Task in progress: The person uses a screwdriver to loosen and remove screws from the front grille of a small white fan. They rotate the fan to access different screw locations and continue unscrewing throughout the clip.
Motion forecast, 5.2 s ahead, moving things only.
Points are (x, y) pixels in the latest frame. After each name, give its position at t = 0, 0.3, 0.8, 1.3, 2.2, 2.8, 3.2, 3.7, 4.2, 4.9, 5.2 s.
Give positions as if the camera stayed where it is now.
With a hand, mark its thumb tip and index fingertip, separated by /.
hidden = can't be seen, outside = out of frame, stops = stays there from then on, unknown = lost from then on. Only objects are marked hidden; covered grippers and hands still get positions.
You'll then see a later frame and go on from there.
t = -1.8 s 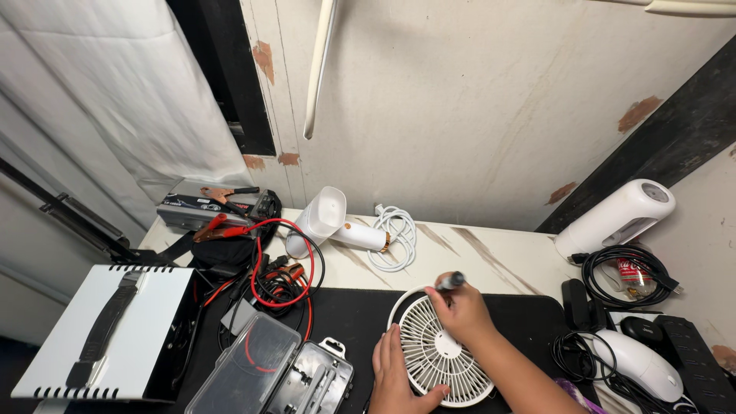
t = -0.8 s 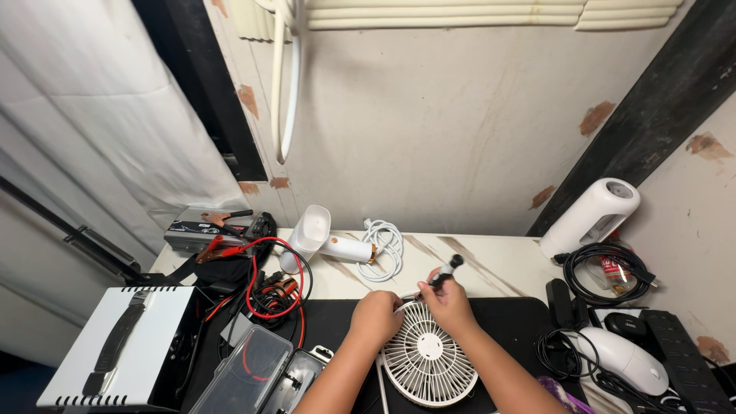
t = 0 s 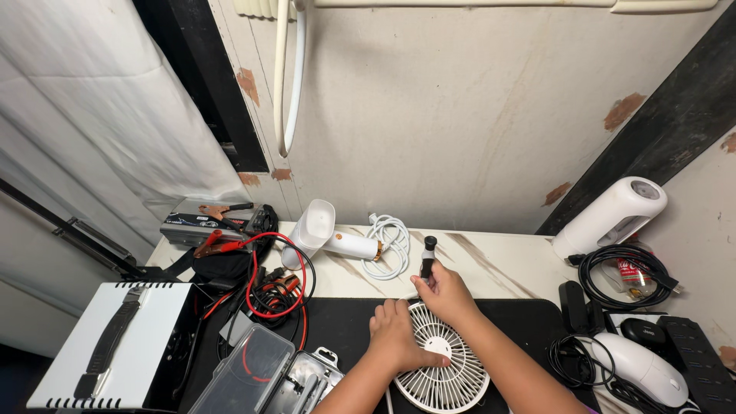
black and silver screwdriver: (427, 265) (436, 260) (440, 273) (436, 258) (446, 268) (467, 276) (464, 273) (471, 286) (452, 353) (454, 326) (447, 312)
left hand: (443, 365)/(404, 310) (444, 365)/(406, 307) (444, 363)/(406, 308) (444, 363)/(407, 306) (445, 364)/(409, 303) stops
right hand: (413, 279)/(427, 280) (419, 276)/(427, 276) (419, 290)/(428, 290) (420, 276)/(429, 277) (426, 281)/(438, 286) (445, 278)/(451, 289) (442, 279)/(450, 287) (464, 288)/(454, 281) (453, 388)/(446, 359) (461, 335)/(457, 321) (454, 315)/(453, 309)

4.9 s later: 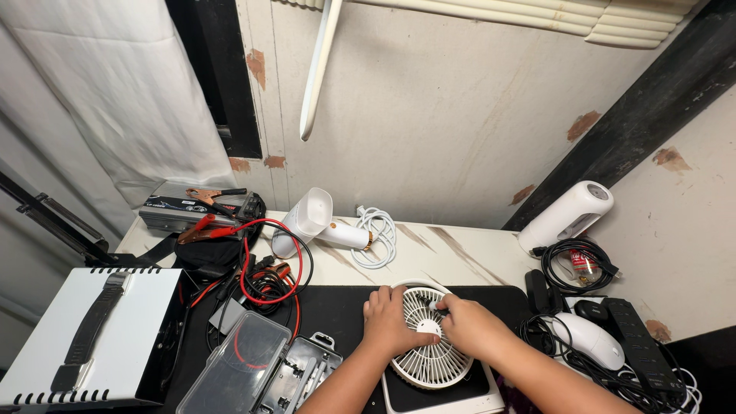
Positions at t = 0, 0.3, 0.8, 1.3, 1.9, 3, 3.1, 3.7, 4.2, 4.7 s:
small white desk fan: (430, 335) (430, 336) (428, 337) (428, 337) (428, 338) (427, 336) (429, 336) (446, 341) (460, 342) (453, 342)
black and silver screwdriver: (440, 310) (431, 299) hidden hidden hidden (480, 327) (483, 324) (497, 306) (508, 292) (493, 315)
left hand: (435, 344)/(401, 289) (435, 346)/(401, 291) (432, 345)/(401, 291) (432, 347)/(400, 292) (432, 347)/(399, 292) (430, 345)/(399, 293) (430, 343)/(400, 293) (446, 347)/(422, 291) (451, 355)/(446, 320) (454, 355)/(442, 319)
right hand: (447, 318)/(442, 306) (438, 301)/(436, 296) (443, 291)/(446, 297) (443, 328)/(442, 306) (443, 306)/(442, 300) (483, 353)/(474, 325) (462, 383)/(453, 346) outside/(521, 363) (496, 305)/(497, 290) (470, 334)/(468, 307)

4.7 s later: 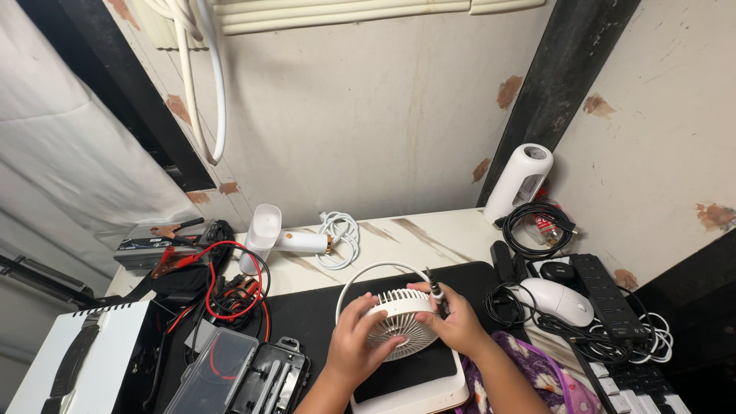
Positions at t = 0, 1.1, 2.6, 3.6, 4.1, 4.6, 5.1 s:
small white desk fan: (399, 327) (406, 328) (412, 344) (415, 344) (414, 339) (412, 339) (408, 334)
black and silver screwdriver: (437, 296) (499, 294) (494, 316) (465, 313) (443, 294) (445, 290) (466, 279)
left hand: (400, 339)/(381, 307) (400, 355)/(403, 354) (335, 331)/(322, 310) (389, 344)/(386, 320) (386, 335)/(384, 318) (383, 334)/(382, 315) (379, 324)/(382, 311)
right hand: (415, 317)/(415, 291) (479, 287)/(469, 298) (464, 313)/(472, 328) (472, 316)/(470, 301) (465, 305)/(446, 286) (451, 293)/(449, 284) (473, 285)/(471, 275)

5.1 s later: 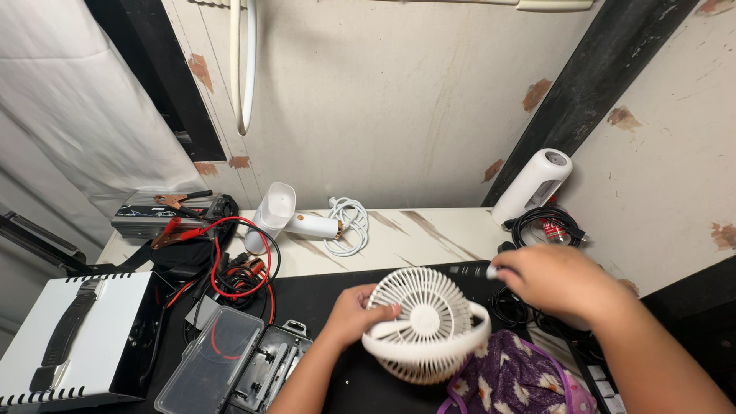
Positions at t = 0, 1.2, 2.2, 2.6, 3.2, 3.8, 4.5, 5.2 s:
small white desk fan: (424, 323) (405, 276) (409, 282) stops
black and silver screwdriver: (491, 273) (445, 305) (452, 293) (434, 297) (430, 294) (430, 290) (413, 293) (422, 286)
left hand: (397, 311)/(399, 298) (351, 262)/(371, 242) (364, 280)/(375, 272) (371, 275)/(375, 264) (391, 281)/(387, 241) (401, 284)/(391, 241) stops
right hand: (500, 279)/(496, 270) (444, 318)/(435, 278) (443, 300)/(453, 272) (443, 311)/(441, 294) (435, 310)/(434, 290) (449, 309)/(433, 287) (416, 302)/(425, 306) (442, 310)/(431, 286)

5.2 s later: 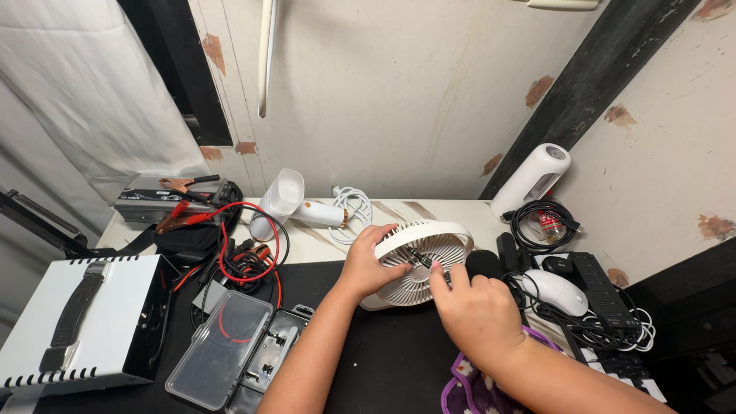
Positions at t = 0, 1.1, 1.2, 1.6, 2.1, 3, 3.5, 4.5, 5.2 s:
small white desk fan: (419, 265) (418, 265) (418, 264) (418, 263) (418, 263) (420, 265) (421, 267) (430, 270) (437, 302)
black and silver screwdriver: (435, 267) (430, 264) (426, 269) (434, 260) (422, 260) (433, 254) (441, 251) (488, 333) (533, 345)
left hand: (409, 269)/(397, 227) (409, 269)/(396, 227) (408, 268)/(395, 226) (408, 269)/(395, 227) (407, 266)/(394, 224) (407, 267)/(393, 225) (396, 282)/(388, 227) (403, 246)/(393, 222) (395, 247)/(398, 258)
right hand: (454, 289)/(443, 267) (441, 279)/(440, 267) (432, 273)/(442, 274) (451, 282)/(441, 257) (427, 265)/(440, 276) (438, 258)/(447, 259) (457, 279)/(436, 244) (501, 353)/(494, 340) (545, 351)/(538, 334)

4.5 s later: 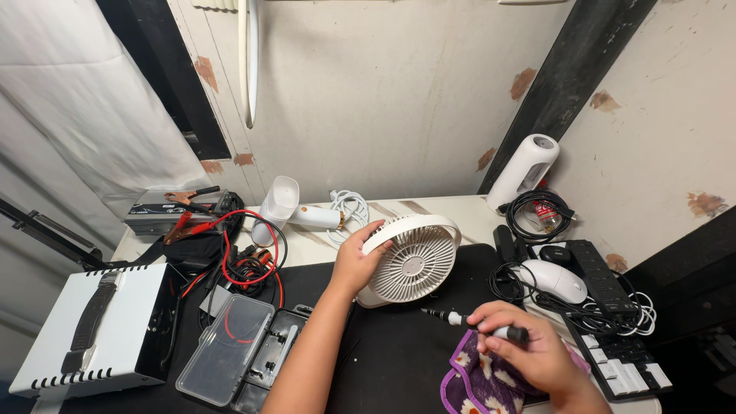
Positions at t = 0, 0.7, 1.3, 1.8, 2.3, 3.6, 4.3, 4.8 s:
small white desk fan: (411, 262) (421, 294) (402, 290) (396, 283) (395, 274) (399, 277) stops
black and silver screwdriver: (477, 323) (520, 332) (479, 310) (464, 287) (459, 288) (447, 314) hidden hidden
left hand: (392, 243)/(384, 221) (387, 245)/(392, 256) (389, 278)/(351, 251) (415, 329)/(406, 287) (409, 334)/(404, 286) (413, 337)/(409, 289) (441, 318)/(450, 317) (452, 328)/(464, 292)
right hand: (490, 341)/(483, 329) (531, 337)/(525, 321) (491, 302)/(482, 287) (465, 281)/(460, 269) (459, 285)/(454, 274) (435, 313)/(437, 309) (407, 287)/(405, 245) (389, 312)/(384, 274)

